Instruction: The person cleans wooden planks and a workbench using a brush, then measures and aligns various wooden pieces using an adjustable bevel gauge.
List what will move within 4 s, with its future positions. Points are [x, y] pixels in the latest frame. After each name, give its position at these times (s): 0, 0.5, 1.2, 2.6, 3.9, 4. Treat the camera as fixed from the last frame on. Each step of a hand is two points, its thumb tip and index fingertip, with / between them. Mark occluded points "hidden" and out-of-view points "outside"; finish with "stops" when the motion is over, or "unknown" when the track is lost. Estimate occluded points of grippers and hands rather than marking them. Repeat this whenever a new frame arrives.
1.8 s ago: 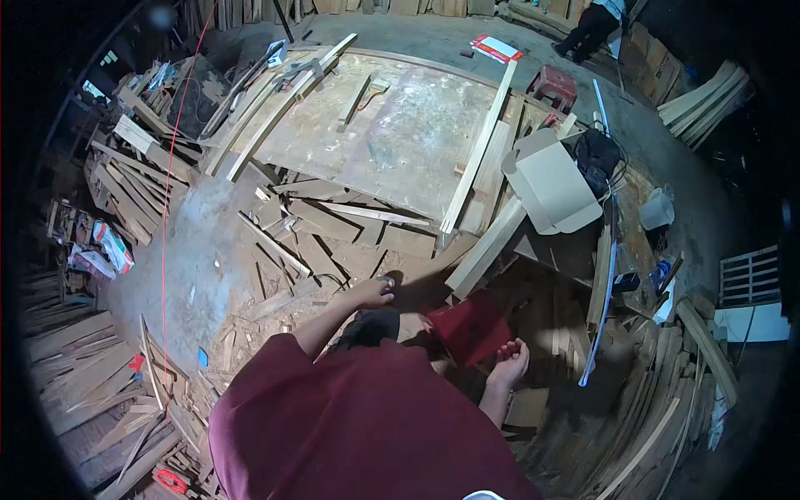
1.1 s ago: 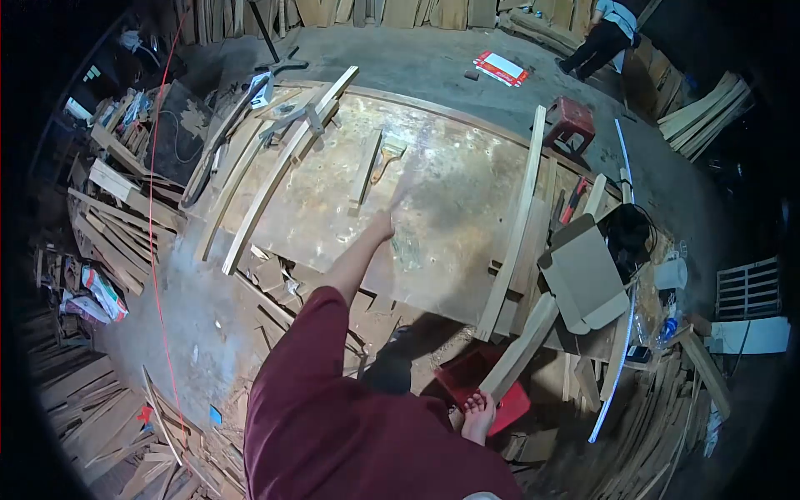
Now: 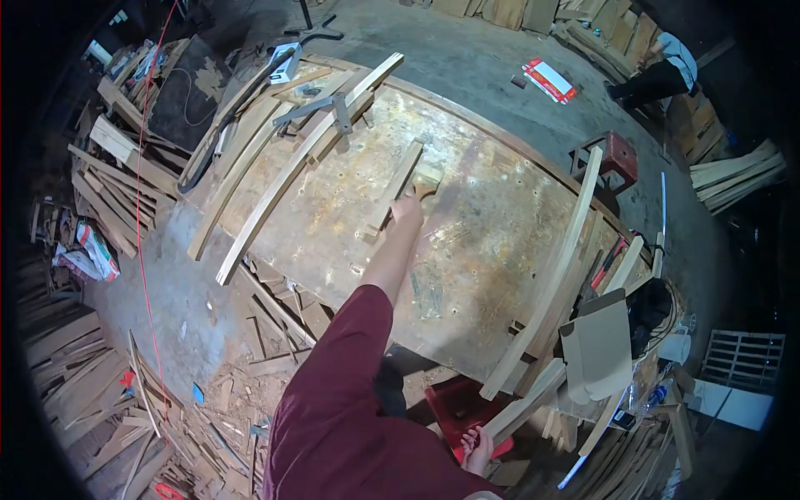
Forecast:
yellow-handled paint brush: [424, 182] [413, 226] [402, 238] [387, 330] [357, 241] [356, 238]
short pale wooden rail with tenon ends: [398, 184] [398, 184] [407, 212] [408, 308] [374, 214] [377, 212]
left hand: [417, 208]/[407, 195] [397, 244]/[393, 232] [396, 266]/[383, 253] [389, 354]/[381, 346] [343, 263]/[336, 244] [339, 257]/[335, 248]
right hand: [484, 430]/[479, 428] [480, 424]/[474, 420] [472, 420]/[467, 417] [439, 373]/[451, 356] [422, 290]/[429, 287] [401, 214]/[408, 219]

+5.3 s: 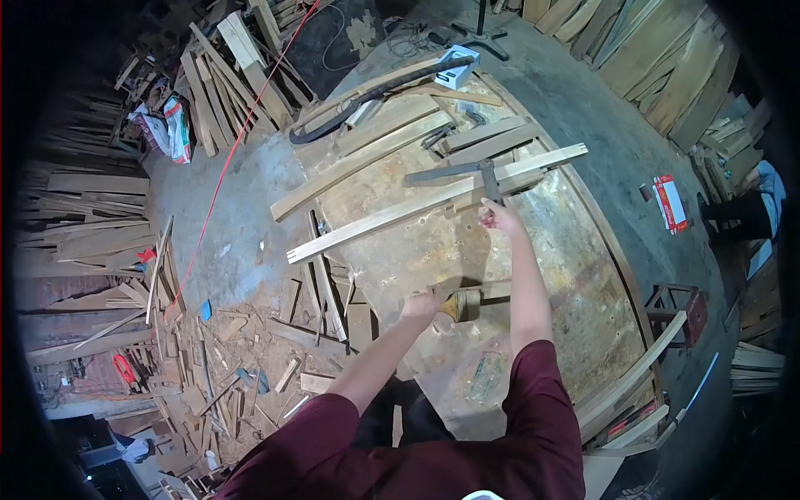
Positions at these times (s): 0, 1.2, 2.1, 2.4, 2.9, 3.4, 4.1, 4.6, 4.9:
yellow-handled paint brush: [458, 306] [296, 389] outside outside outside outside outside outside outside
short pale wooden rail with tenon ends: [488, 291] [333, 349] outside outside outside outside outside stops
adjustable bevel gauge with steel blade: [475, 169] [362, 350] [144, 450] outside outside outside outside outside outside
left hand: [430, 303]/[434, 286] [302, 409]/[307, 408] outside outside outside outside outside outside outside
right hand: [483, 198]/[488, 200] [354, 377]/[343, 367] [173, 476]/[170, 473] outside outside outside outside outside outside

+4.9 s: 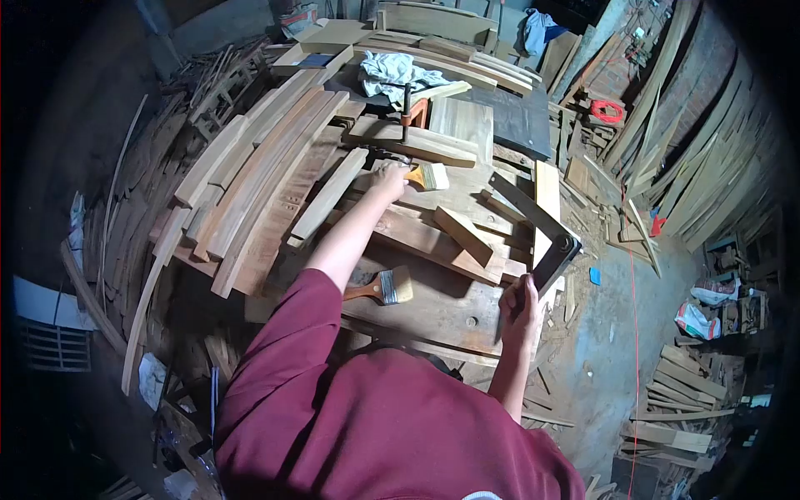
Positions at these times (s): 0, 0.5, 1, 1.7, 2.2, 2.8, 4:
yellow-handled paint brush: [425, 177] [418, 178] [457, 150] [515, 114] stops
adjustable bevel gauge with steel blade: [555, 234] [498, 213] [589, 277] [593, 286] [550, 208] [364, 223] [350, 242]
left hand: [408, 182]/[408, 171] [396, 185]/[388, 178] [447, 161]/[440, 155] [515, 135]/[509, 124] [472, 145]/[478, 144] [359, 249]/[368, 238] [302, 256]/[357, 269]
right hand: [531, 279]/[520, 286] [477, 264]/[464, 274] [554, 314]/[549, 313] [562, 309]/[556, 313] [524, 260]/[523, 259] [373, 303]/[393, 271] [449, 227]/[433, 211]

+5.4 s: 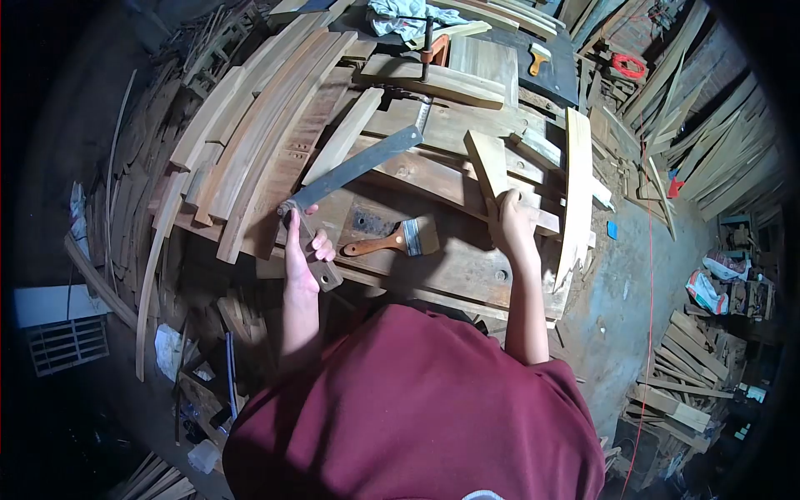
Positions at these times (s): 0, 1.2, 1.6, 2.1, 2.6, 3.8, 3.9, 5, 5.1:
adjustable bevel gauge with steel blade: [319, 190] [404, 174] [391, 173] [385, 183] [378, 183] [381, 171] [381, 171] [388, 201] [391, 208]
triangular wooden wedge: [488, 169] [461, 209] [461, 209] [462, 211] [461, 209] [477, 178] [477, 180] [473, 243] [472, 242]
short reddish wooden plank: [456, 182] [456, 182] [456, 182] [456, 182] [456, 182] [455, 164] stops
left hand: [291, 213]/[314, 208] [384, 194]/[388, 198] [365, 195]/[372, 201] [358, 205]/[371, 214] [353, 207]/[359, 209] [362, 191]/[367, 200] [361, 191]/[366, 200] [362, 225]/[374, 232] [366, 231]/[380, 241]
right hand: [491, 200]/[508, 199] [473, 268]/[488, 249] [471, 265]/[487, 248] [471, 261]/[485, 247] [473, 267]/[486, 246] [489, 219]/[502, 215] [487, 224]/[501, 220] [486, 279]/[500, 265] [482, 277]/[498, 266]

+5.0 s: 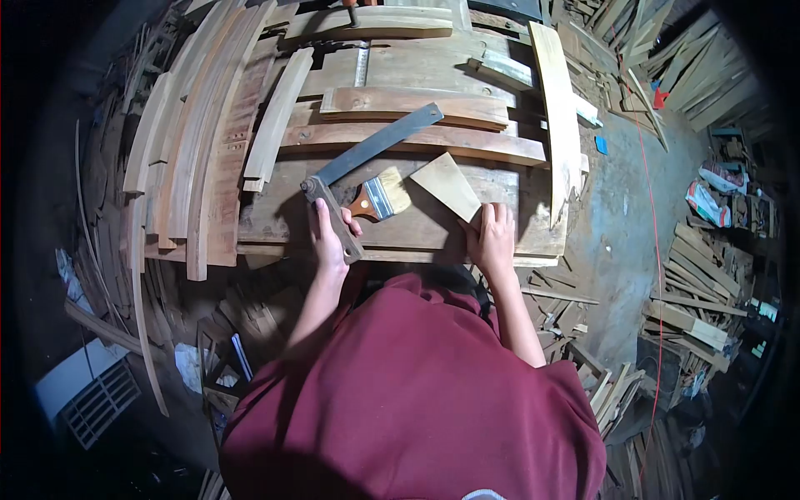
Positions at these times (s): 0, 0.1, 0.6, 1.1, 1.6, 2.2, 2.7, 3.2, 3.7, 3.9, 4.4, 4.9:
adjustable bevel gauge with steel blade: [340, 166] [345, 173] [347, 221] [336, 215] [339, 204] [389, 119] [389, 127] [381, 136] [381, 130] [383, 132] [358, 116] [388, 112]
triangular wooden wedge: [449, 187] [448, 187] [445, 183] [439, 186] [444, 176] [481, 143] [479, 141] [480, 145] [480, 145] [480, 146] [449, 155] [448, 149]
left hand: [318, 201]/[334, 204] [323, 207]/[343, 212] [333, 256]/[351, 257] [320, 248]/[336, 249] [324, 245]/[343, 246] [360, 150]/[378, 162] [360, 157]/[376, 167] [353, 165]/[369, 176] [351, 157]/[366, 170] [353, 159]/[370, 173] [318, 149]/[336, 161] [355, 137]/[374, 152]
right hand: [471, 226]/[483, 207] [466, 225]/[482, 209] [450, 214]/[474, 193] [449, 216]/[470, 191] [452, 207]/[479, 182] [478, 173]/[509, 157] stops

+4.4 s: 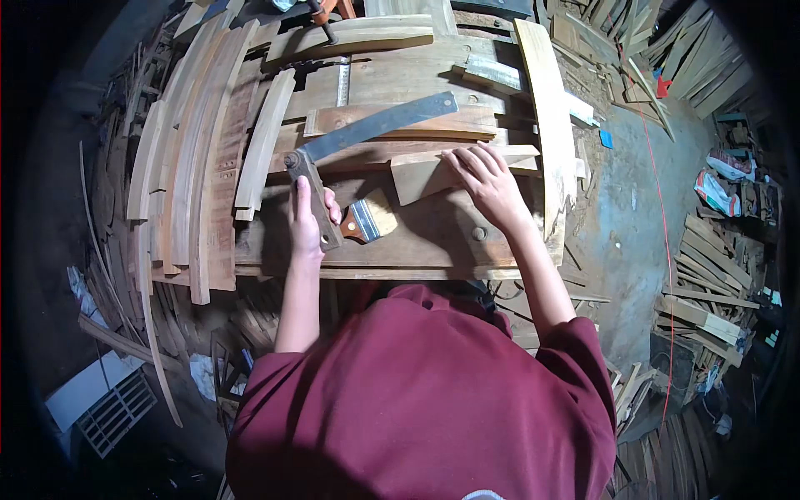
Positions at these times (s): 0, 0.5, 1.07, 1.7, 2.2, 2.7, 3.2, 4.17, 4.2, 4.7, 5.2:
adjustable bevel gauge with steel blade: [335, 141] [366, 133] [391, 135] [405, 136] [406, 136] [406, 136] [406, 135] [397, 132] [394, 132] [308, 157] [345, 144]
triangular wooden wedge: [431, 172] [430, 166] [428, 162] [427, 163] [427, 164] [427, 164] [427, 164] [426, 163] [425, 163] [471, 137] [468, 165]
left hand: [299, 179]/[318, 188] [334, 163]/[357, 175] [362, 149]/[367, 171] [380, 152]/[382, 178] [379, 154]/[385, 175] [381, 153]/[382, 178] [381, 154]/[380, 180] [367, 154]/[378, 171] [362, 154]/[375, 170] [281, 199]/[309, 208] [309, 185]/[336, 196]
right hand: [470, 180]/[449, 153] [455, 180]/[452, 161] [450, 180]/[452, 158] [456, 174]/[452, 159] [452, 176]/[451, 162] [452, 176]/[451, 162] [452, 177]/[451, 162] [442, 185]/[439, 158] [441, 185]/[436, 159] [475, 163]/[490, 131] [486, 172]/[487, 166]

